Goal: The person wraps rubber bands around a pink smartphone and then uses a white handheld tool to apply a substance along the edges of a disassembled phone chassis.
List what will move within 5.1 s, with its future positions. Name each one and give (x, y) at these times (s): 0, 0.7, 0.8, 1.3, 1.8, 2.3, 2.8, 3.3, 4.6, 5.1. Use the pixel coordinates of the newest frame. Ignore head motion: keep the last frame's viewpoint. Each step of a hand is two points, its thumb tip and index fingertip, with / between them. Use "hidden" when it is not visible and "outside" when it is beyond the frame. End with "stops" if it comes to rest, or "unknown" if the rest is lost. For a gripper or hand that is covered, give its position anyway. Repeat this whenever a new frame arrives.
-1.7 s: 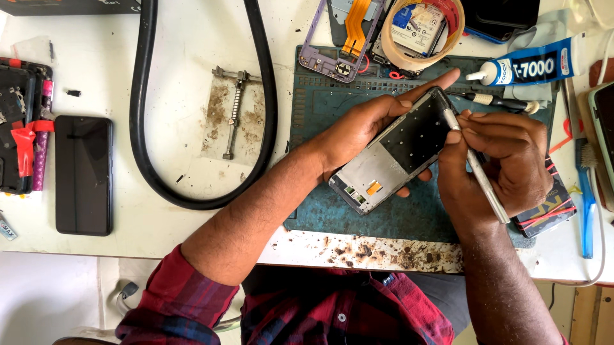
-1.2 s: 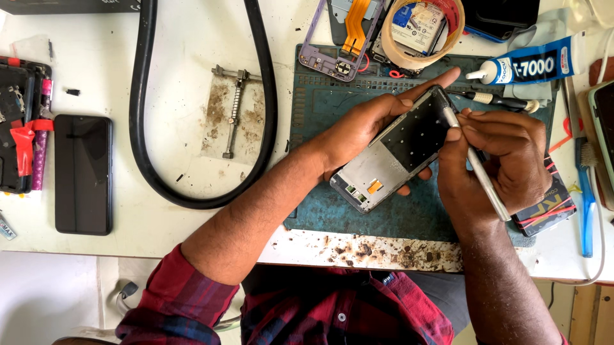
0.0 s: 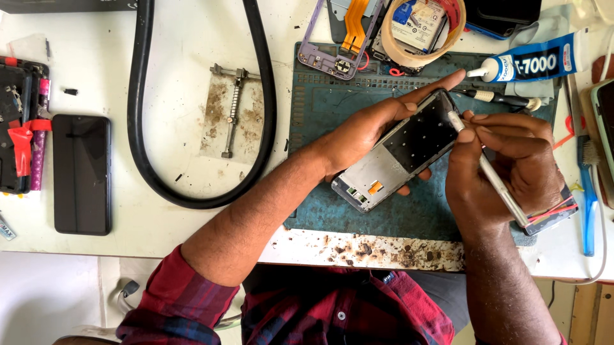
disassembled phone chassis: (397, 150) (396, 151) (396, 150) (398, 149) (399, 149) (399, 147) (399, 149) (398, 150) (396, 187) (392, 185)
silver-white craft knife: (485, 166) (488, 166) (485, 168) (486, 165) (490, 161) (488, 161) (491, 162) (499, 164) (465, 140) (464, 139)
left hand: (413, 111)/(453, 70) (412, 111)/(451, 71) (412, 111)/(453, 71) (413, 110)/(456, 68) (417, 108)/(457, 70) (417, 107)/(458, 68) (416, 108)/(457, 69) (415, 108)/(455, 69) (441, 116)/(451, 107) (439, 114)/(450, 111)
right hand: (469, 125)/(487, 139) (474, 125)/(491, 141) (471, 125)/(490, 141) (474, 122)/(493, 136) (480, 118)/(501, 132) (477, 120)/(497, 132) (483, 117)/(503, 131) (499, 119)/(518, 127) (442, 120)/(456, 129) (443, 118)/(459, 133)

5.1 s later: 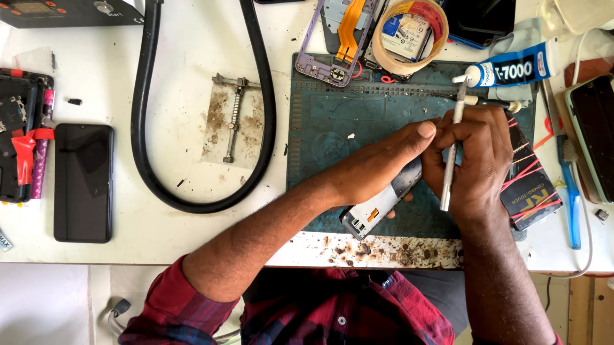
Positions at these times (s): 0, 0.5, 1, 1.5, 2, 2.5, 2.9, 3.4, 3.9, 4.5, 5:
disassembled phone chassis: (390, 192) (395, 175) (408, 159) (390, 146) (388, 142) (386, 139) (390, 135) (386, 132) stops
silver-white craft knife: (453, 146) (474, 153) (523, 140) (515, 104) (442, 148) (394, 163) (395, 159) (387, 161) (379, 155) stops
left hand: (428, 122)/(438, 122) (408, 104)/(431, 132) (370, 90)/(448, 85) (356, 79)/(417, 72) (347, 82)/(406, 75) (350, 87)/(407, 86) (353, 90)/(411, 92) (357, 97)/(408, 93) (354, 100)/(405, 94) stops
right hand: (432, 127)/(448, 140) (471, 132)/(478, 136) (516, 124)/(528, 130) (454, 126)/(514, 95) (440, 135)/(439, 103) (391, 151)/(394, 135) (391, 155)/(396, 141) (384, 154)/(389, 138) (375, 155)/(382, 141) stops

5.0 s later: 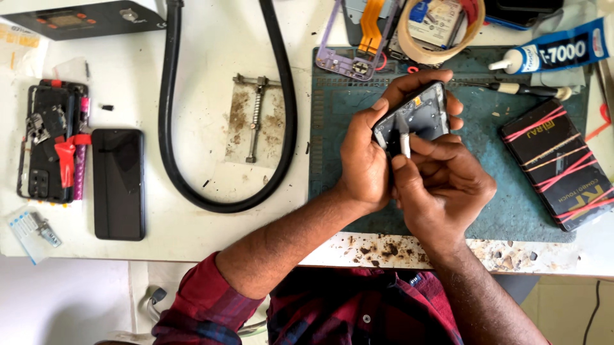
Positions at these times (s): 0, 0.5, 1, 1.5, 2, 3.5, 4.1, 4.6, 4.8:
right hand: (402, 158)/(409, 145) (399, 158)/(406, 143) (401, 159)/(409, 143) (400, 162)/(410, 148) (401, 163)/(410, 150) (401, 167)/(407, 159) (403, 167)/(408, 157) (402, 168)/(406, 155) (402, 164)/(406, 152)

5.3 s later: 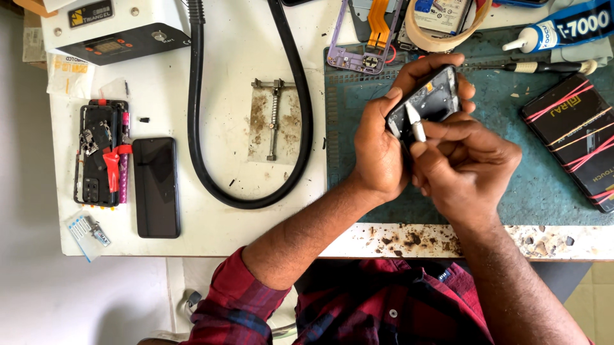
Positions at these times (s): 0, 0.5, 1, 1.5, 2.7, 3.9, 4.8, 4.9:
disassembled phone chassis: (426, 112) (430, 113) (429, 113) (428, 111) (435, 134) (420, 143) (431, 154) (427, 154)
silver-white craft knife: (420, 137) (416, 141) (416, 141) (422, 135) (513, 143) (470, 106) (583, 36) (570, 67)
left hand: (393, 97)/(445, 81) (396, 96)/(448, 82) (395, 96)/(448, 82) (394, 97)/(447, 81) (402, 67)/(464, 74) (384, 50)/(456, 58) (394, 50)/(472, 54) (396, 56)/(462, 50)
right hand: (421, 146)/(421, 134) (421, 146)/(421, 134) (422, 145)/(422, 135) (425, 142)/(425, 132) (452, 118)/(467, 90) (445, 85)/(461, 69) (503, 69)/(506, 41) (476, 90)/(485, 53)

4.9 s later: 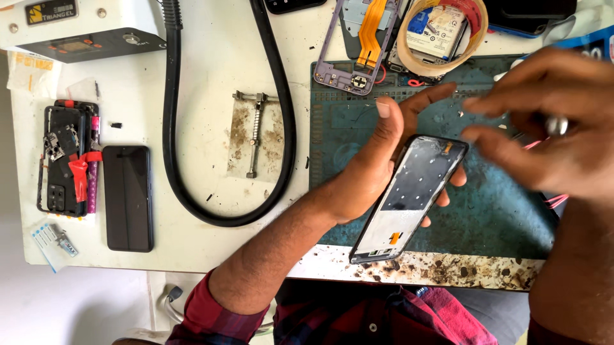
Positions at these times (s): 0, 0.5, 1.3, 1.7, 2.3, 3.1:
disassembled phone chassis: (409, 200) (392, 205) (400, 204) (406, 209) (399, 203) (423, 161)
silver-white craft knife: (556, 126) (461, 180) (448, 175) (599, 117) (536, 103) (520, 81)
left hand: (381, 106)/(451, 89) (400, 113)/(436, 94) (394, 110)/(449, 117) (381, 100)/(454, 96) (385, 106)/(442, 89) (330, 37)/(327, 2)
right hand: (462, 134)/(473, 99) (435, 144)/(435, 134) (429, 127)/(446, 120) (542, 82)/(521, 102) (465, 138)/(455, 108) (464, 113)/(458, 100)

